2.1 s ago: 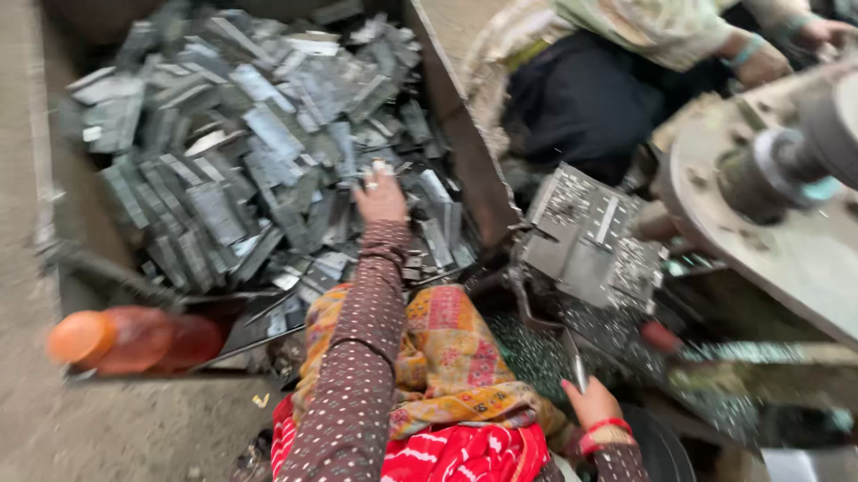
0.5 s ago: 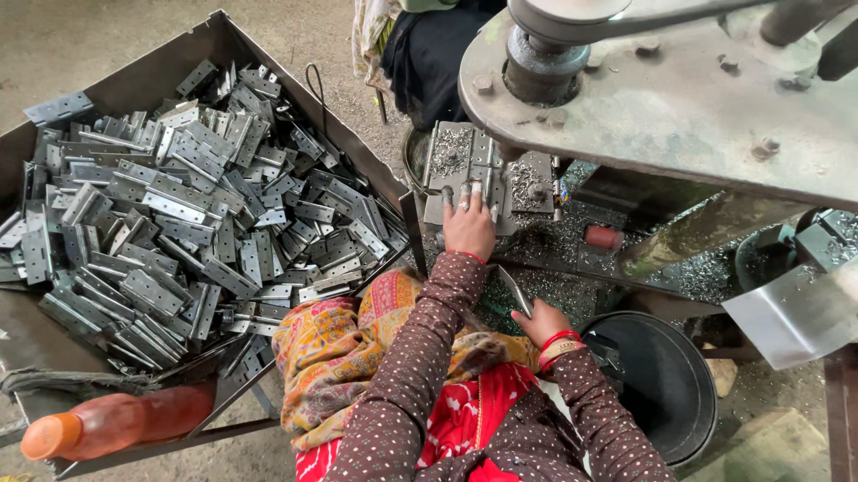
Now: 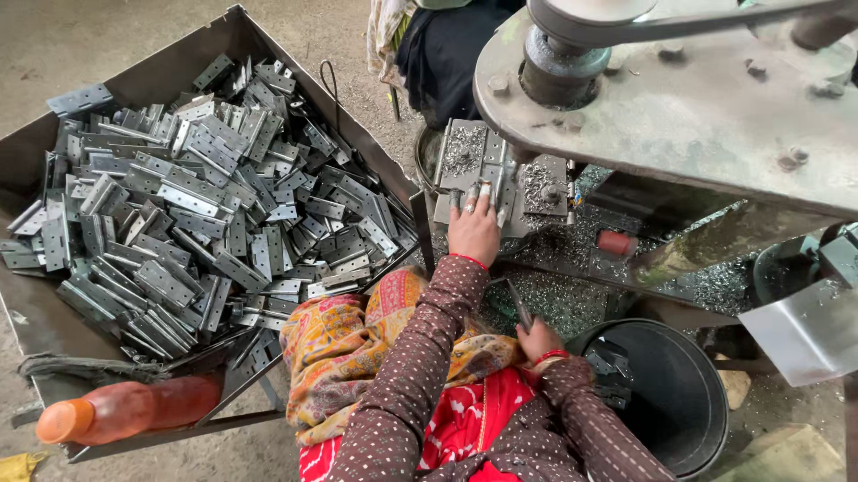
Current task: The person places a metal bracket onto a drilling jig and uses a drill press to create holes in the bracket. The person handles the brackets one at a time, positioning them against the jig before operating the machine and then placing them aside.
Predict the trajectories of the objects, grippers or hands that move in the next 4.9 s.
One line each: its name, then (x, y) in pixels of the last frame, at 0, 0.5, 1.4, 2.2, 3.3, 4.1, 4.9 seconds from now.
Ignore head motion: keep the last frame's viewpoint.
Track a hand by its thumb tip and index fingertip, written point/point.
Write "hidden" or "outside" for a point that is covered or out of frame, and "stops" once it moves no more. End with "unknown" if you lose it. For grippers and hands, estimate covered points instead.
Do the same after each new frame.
metal hinge bracket: (488, 183) (492, 178) (493, 167) (493, 158) (502, 192) (497, 204) (490, 193)
left hand: (494, 223)/(488, 209) (495, 208)/(493, 199) (497, 208)/(493, 203) (498, 195)/(495, 193) (510, 208)/(508, 204) (497, 234)/(488, 216) (499, 220)/(492, 213)

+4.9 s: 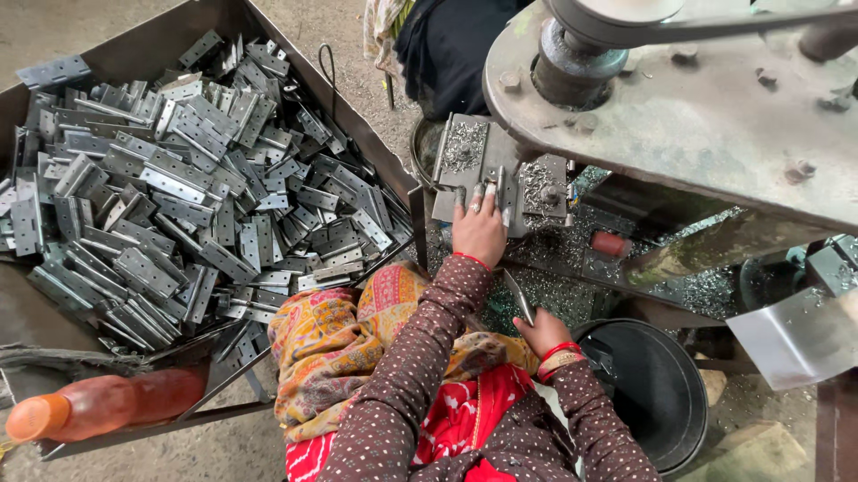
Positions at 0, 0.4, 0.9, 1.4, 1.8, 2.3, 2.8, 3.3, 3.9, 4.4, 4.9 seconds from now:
metal hinge bracket: (493, 190) (499, 191) (502, 181) (503, 163) (505, 164) (500, 153) (503, 153) (490, 163) hidden hidden hidden
yellow and pink patterned cloth: (362, 343) (362, 343) (362, 343) (362, 343) (362, 343) (362, 343) (362, 343) (362, 343) (399, 334) (377, 341) (395, 367)
left hand: (501, 218)/(494, 210) (500, 220)/(495, 212) (501, 207)/(498, 205) (501, 193)/(500, 194) (501, 212)/(498, 209) (505, 187)/(498, 194) (503, 192)/(502, 193) (458, 255)/(463, 233) (338, 294)/(338, 284) (389, 389)/(366, 355) (399, 438)/(401, 400)
right hand: (516, 320)/(533, 321) (516, 323)/(529, 319) (514, 321)/(528, 321) (516, 321)/(531, 323) (517, 319)/(533, 317) (518, 315)/(533, 316) (515, 321)/(528, 322) (522, 324)/(538, 311) (497, 362)/(501, 339) (519, 347)/(514, 321) (596, 383)/(592, 369)

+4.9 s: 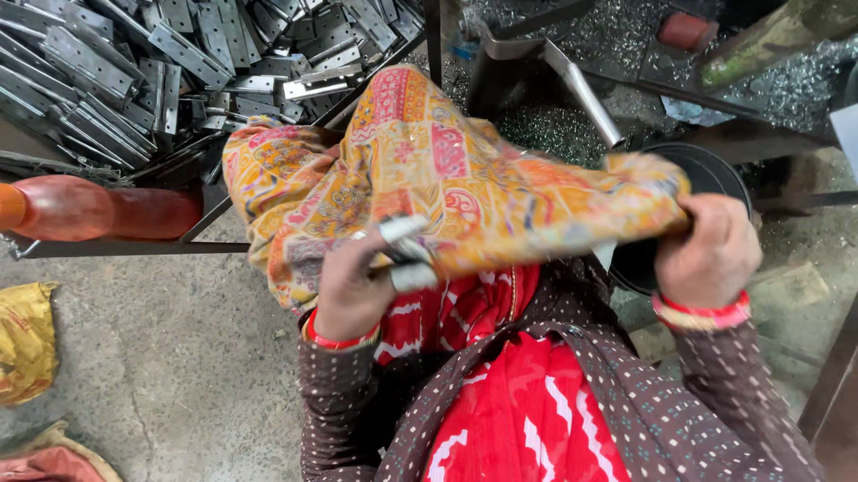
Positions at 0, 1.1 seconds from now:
yellow and pink patterned cloth: (416, 187) (394, 187)
left hand: (421, 277)/(423, 232) (411, 238)/(415, 212)
right hand: (666, 229)/(664, 212) (536, 248)/(537, 233)

